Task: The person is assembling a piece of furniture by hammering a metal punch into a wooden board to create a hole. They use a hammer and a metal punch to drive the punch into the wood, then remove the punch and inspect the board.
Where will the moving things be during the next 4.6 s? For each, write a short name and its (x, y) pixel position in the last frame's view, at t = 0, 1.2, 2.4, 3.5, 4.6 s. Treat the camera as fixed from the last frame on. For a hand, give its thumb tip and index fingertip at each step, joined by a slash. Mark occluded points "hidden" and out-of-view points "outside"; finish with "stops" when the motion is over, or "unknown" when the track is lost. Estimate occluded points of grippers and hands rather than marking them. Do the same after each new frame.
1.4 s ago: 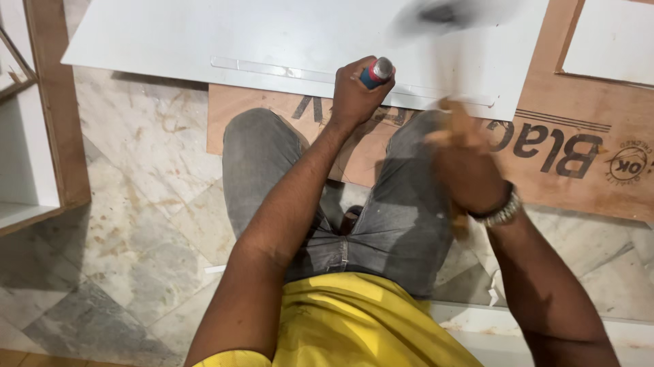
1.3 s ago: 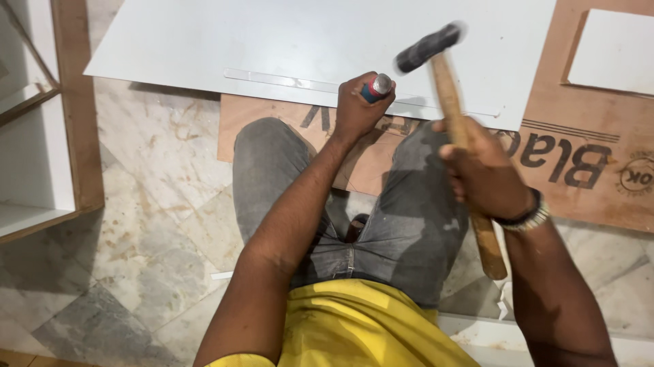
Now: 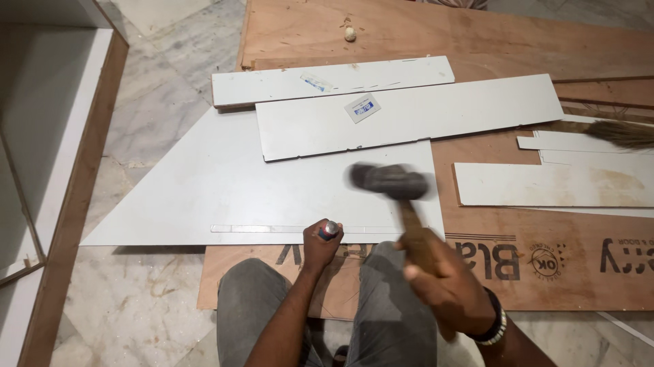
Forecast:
wooden-handled hammer: (414, 234) (385, 253) (400, 227) (421, 214) (392, 225)
chisel with blue and red handle: (328, 232) (335, 228) (319, 234) (320, 232) (273, 226)
left hand: (342, 225)/(335, 236) (351, 231)/(345, 229) (334, 229)/(326, 238) (336, 228)/(328, 237) (263, 207)/(270, 218)
right hand: (406, 269)/(397, 255) (380, 271)/(377, 262) (391, 265)/(390, 257) (392, 268)/(393, 252) (377, 235)/(385, 221)

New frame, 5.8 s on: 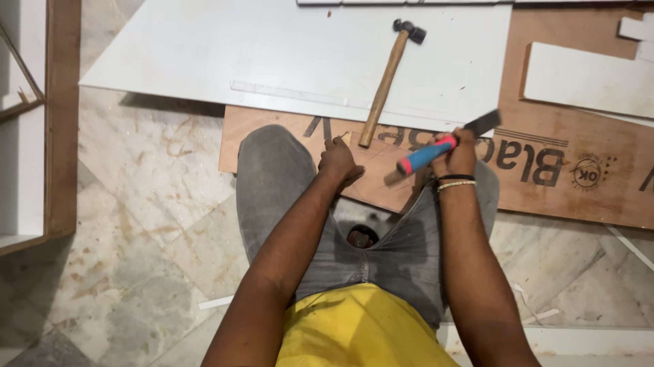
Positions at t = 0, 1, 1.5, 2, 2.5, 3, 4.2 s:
chisel with blue and red handle: (450, 144) (413, 156) (413, 158) (412, 163) (405, 171) hidden (429, 178)
small pencil-marked plywood piece: (378, 175) (377, 172) (376, 169) (370, 172) (341, 179) (352, 202) (353, 177)
left hand: (362, 168)/(336, 143) (365, 157)/(340, 157) (365, 157)/(343, 164) (364, 154)/(349, 157) (364, 165)/(350, 156) (396, 215)/(367, 192) (352, 173)/(342, 159)
right hand: (456, 129)/(451, 134) (410, 140)/(416, 139) (412, 144)/(417, 144) (406, 146)/(407, 148) (400, 153)/(396, 157) (372, 184)/(371, 188) (416, 195)/(423, 170)

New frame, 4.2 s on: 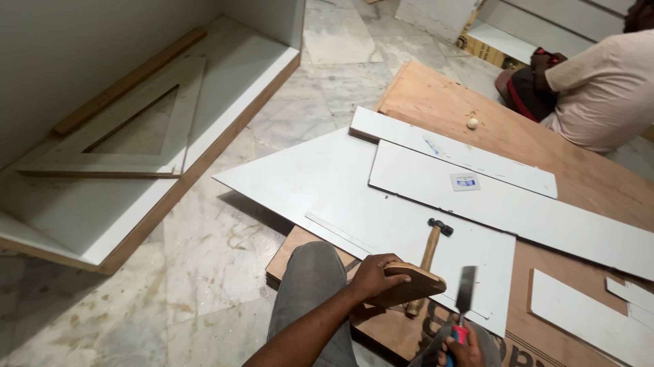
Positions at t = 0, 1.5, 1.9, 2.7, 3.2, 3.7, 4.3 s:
chisel with blue and red handle: (461, 324) (448, 325) (449, 313) (479, 310) (466, 315) (476, 317) (469, 307)
small pencil-marked plywood piece: (407, 285) (421, 287) (422, 287) (404, 257) (409, 268) (420, 272) (400, 266)
left hand: (409, 280)/(403, 268) (416, 281)/(413, 268) (417, 282)/(414, 271) (361, 224)/(366, 222) (378, 227)/(377, 215) (390, 245)/(395, 229) (382, 244)/(389, 242)
right hand: (447, 335)/(456, 317) (446, 338)/(441, 322) (440, 329)/(441, 308) (465, 309)/(468, 303) (456, 308)/(457, 309) (465, 309)/(464, 311) (449, 300)/(456, 304)

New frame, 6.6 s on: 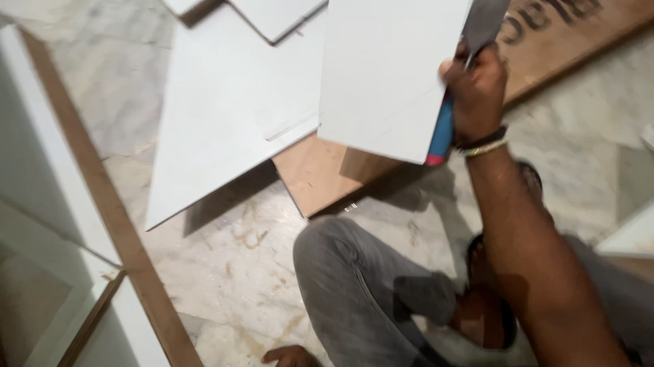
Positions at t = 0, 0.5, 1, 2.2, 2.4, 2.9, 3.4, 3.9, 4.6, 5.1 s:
wooden-handled hammer: (404, 60) (404, 60) (404, 60) (404, 60) (404, 60) (404, 60) (404, 60) (404, 60) (450, 74) (451, 147)
chisel with blue and red handle: (460, 76) (429, 124) (401, 166) (421, 167) (438, 151) (440, 167) (442, 164) (413, 131) (349, 99) (383, 86)
small pencil-marked plywood piece: (388, 71) (364, 141) (344, 201) (364, 145) (329, 167) (328, 170) (332, 175) (335, 183) stops

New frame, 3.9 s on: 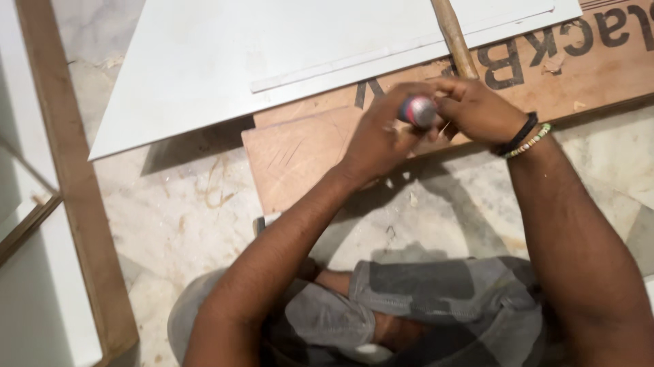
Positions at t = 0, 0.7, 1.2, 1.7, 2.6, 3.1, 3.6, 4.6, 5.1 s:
wooden-handled hammer: (446, 18) (486, 47) (453, 138) (449, 141) (447, 141) (451, 139) (548, 55) (546, 58) (497, 103)
chisel with blue and red handle: (415, 112) (336, 50) (389, 40) (383, 31) (392, 32) (393, 36) (360, 37) (387, 55) (385, 50)
left hand: (438, 126)/(431, 88) (371, 24)/(355, 38) (422, 28)/(403, 23) (421, 15)/(402, 26) (429, 18)/(411, 13) (429, 21)/(411, 29) (398, 19)/(386, 43) (422, 38)/(406, 55) (421, 38)/(402, 59)
right hand: (433, 97)/(422, 93) (470, 76)/(467, 78) (440, 148)/(439, 147) (436, 150)/(434, 148) (436, 150)/(433, 148) (439, 146)/(436, 144) (519, 129)/(526, 91) (558, 121)/(563, 79) (480, 121)/(475, 110)

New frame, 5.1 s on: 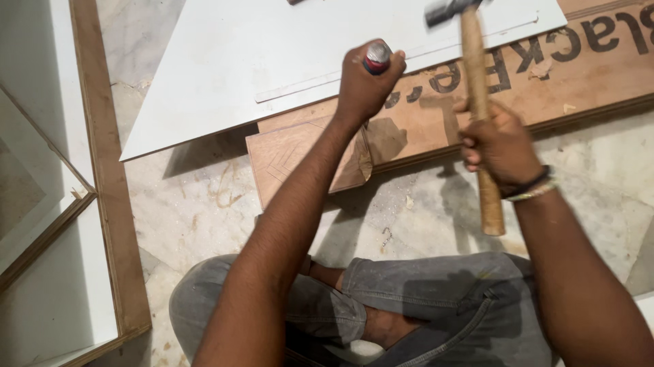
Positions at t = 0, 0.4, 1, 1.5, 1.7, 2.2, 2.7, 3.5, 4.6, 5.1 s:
wooden-handled hammer: (478, 107) (451, 144) (445, 146) (484, 116) (521, 94) (485, 100) (473, 100) (452, 111) (544, 72) (560, 61)
chisel with blue and red handle: (373, 66) (371, 58) (380, 58) (383, 58) (384, 67) (373, 67) (348, 57) (349, 67) (353, 72) (352, 72)
left hand: (403, 55)/(389, 73) (400, 47)/(385, 66) (408, 49)/(395, 59) (408, 51)/(396, 55) (411, 59)/(401, 64) (401, 58)/(390, 70) (371, 47)/(360, 65) (370, 48)/(363, 62) (377, 54)/(364, 74) (375, 55)/(366, 72)
right hand: (464, 124)/(460, 115) (440, 148)/(438, 150) (435, 151)/(434, 154) (470, 125)/(467, 114) (492, 118)/(496, 87) (464, 144)/(465, 112) (454, 145)/(456, 116) (440, 158)/(444, 125) (467, 129)/(473, 93) (496, 120)/(498, 119)

